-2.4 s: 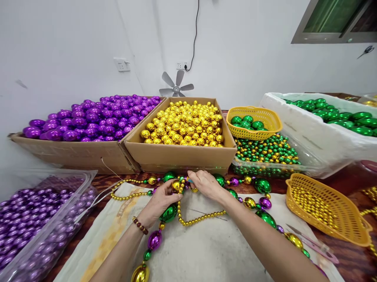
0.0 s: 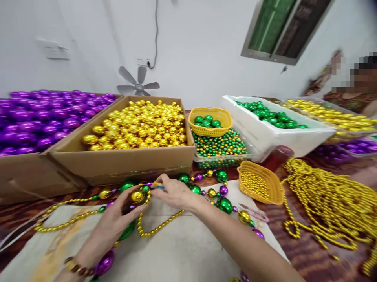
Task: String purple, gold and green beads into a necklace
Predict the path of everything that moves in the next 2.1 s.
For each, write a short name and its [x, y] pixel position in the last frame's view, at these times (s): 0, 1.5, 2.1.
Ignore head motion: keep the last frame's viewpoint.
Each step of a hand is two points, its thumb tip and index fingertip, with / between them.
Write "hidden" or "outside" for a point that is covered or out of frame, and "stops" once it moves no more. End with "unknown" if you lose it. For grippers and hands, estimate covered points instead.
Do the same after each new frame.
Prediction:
blue lighter: [160, 187] [264, 232] [264, 232]

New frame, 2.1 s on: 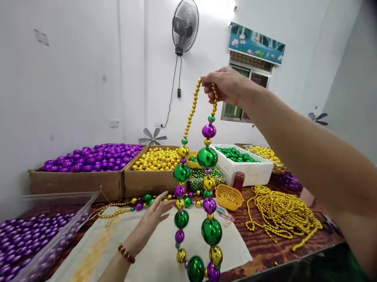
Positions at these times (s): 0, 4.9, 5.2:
left hand: [163, 202]/[169, 193] [188, 239]/[186, 238] [192, 241]/[190, 239]
right hand: [203, 78]/[205, 84] [278, 256]/[277, 256] [276, 252]/[277, 258]

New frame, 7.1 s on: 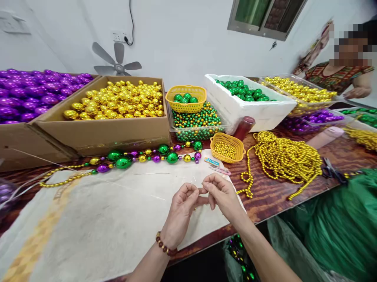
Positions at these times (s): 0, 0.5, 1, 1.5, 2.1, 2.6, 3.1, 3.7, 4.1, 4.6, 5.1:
thin white thread: [199, 190] [158, 197] [196, 193] [200, 186] [161, 194] [160, 195] [158, 194] [160, 198] [156, 198] [160, 198] [177, 189]
left hand: [199, 190]/[200, 193] [200, 195]/[201, 197] [198, 193]/[199, 198] [195, 187]/[197, 188] [195, 188]/[194, 191] [191, 188]/[193, 194] [190, 188]/[192, 192] [193, 191]/[195, 197] [192, 188]/[193, 194] [193, 189]/[194, 196] [176, 177]/[181, 171]
right hand: [204, 182]/[205, 187] [204, 183]/[204, 187] [199, 197]/[194, 198] [207, 187]/[198, 185] [197, 196]/[188, 186] [199, 186]/[197, 191] [198, 184]/[194, 187] [197, 190]/[193, 193] [192, 189]/[194, 190] [205, 173]/[206, 178] [184, 193]/[178, 193]

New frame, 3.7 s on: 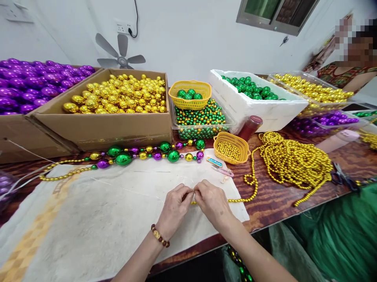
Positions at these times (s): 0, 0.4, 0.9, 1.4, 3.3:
long strand of small gold beads: [293, 162] [294, 162] [295, 164] [301, 163] [245, 173]
thin white thread: [159, 198] [155, 199] [159, 198] [178, 190] outside
left hand: [194, 192]/[196, 199] [193, 190]/[194, 196] [194, 191]/[195, 198] [177, 178]/[182, 172] outside
right hand: [198, 191]/[194, 195] [193, 190]/[195, 192] [208, 174]/[208, 180] [185, 195]/[178, 194] [207, 267]/[206, 267]

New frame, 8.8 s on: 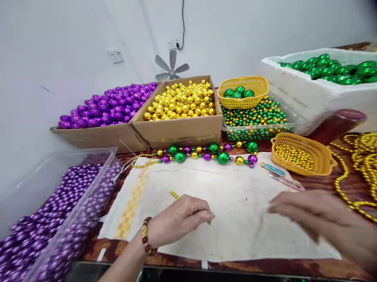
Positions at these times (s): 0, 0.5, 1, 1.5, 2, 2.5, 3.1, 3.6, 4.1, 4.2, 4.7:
short strand of small gold beads: [175, 195] [143, 171] [123, 190] stops
thin white thread: [242, 215] [231, 184] [219, 183] [235, 190] [233, 186] [234, 186] [234, 182] [233, 184] [231, 187] [225, 190] [168, 192]
pink thread snips: [287, 183] [287, 183] [287, 183] [287, 183] [284, 174] [337, 171] [334, 183] [299, 199] [295, 196] [293, 197] [253, 188]
left hand: [216, 213]/[212, 226] [155, 185]/[155, 186] unknown

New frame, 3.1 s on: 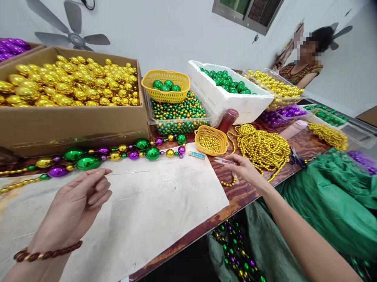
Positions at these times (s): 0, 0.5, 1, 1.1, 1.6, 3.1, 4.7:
thin white thread: [153, 182] [149, 185] [143, 190] [136, 195] [28, 237] [6, 239] hidden
pink thread snips: [224, 161] [209, 179] [207, 177] [206, 178] [174, 182] [193, 167] [167, 202]
right hand: [226, 163]/[223, 160] [211, 180]/[208, 178] [209, 179]/[207, 179] [209, 178]/[208, 180] [177, 185]/[173, 178] [176, 173]/[175, 172] unknown

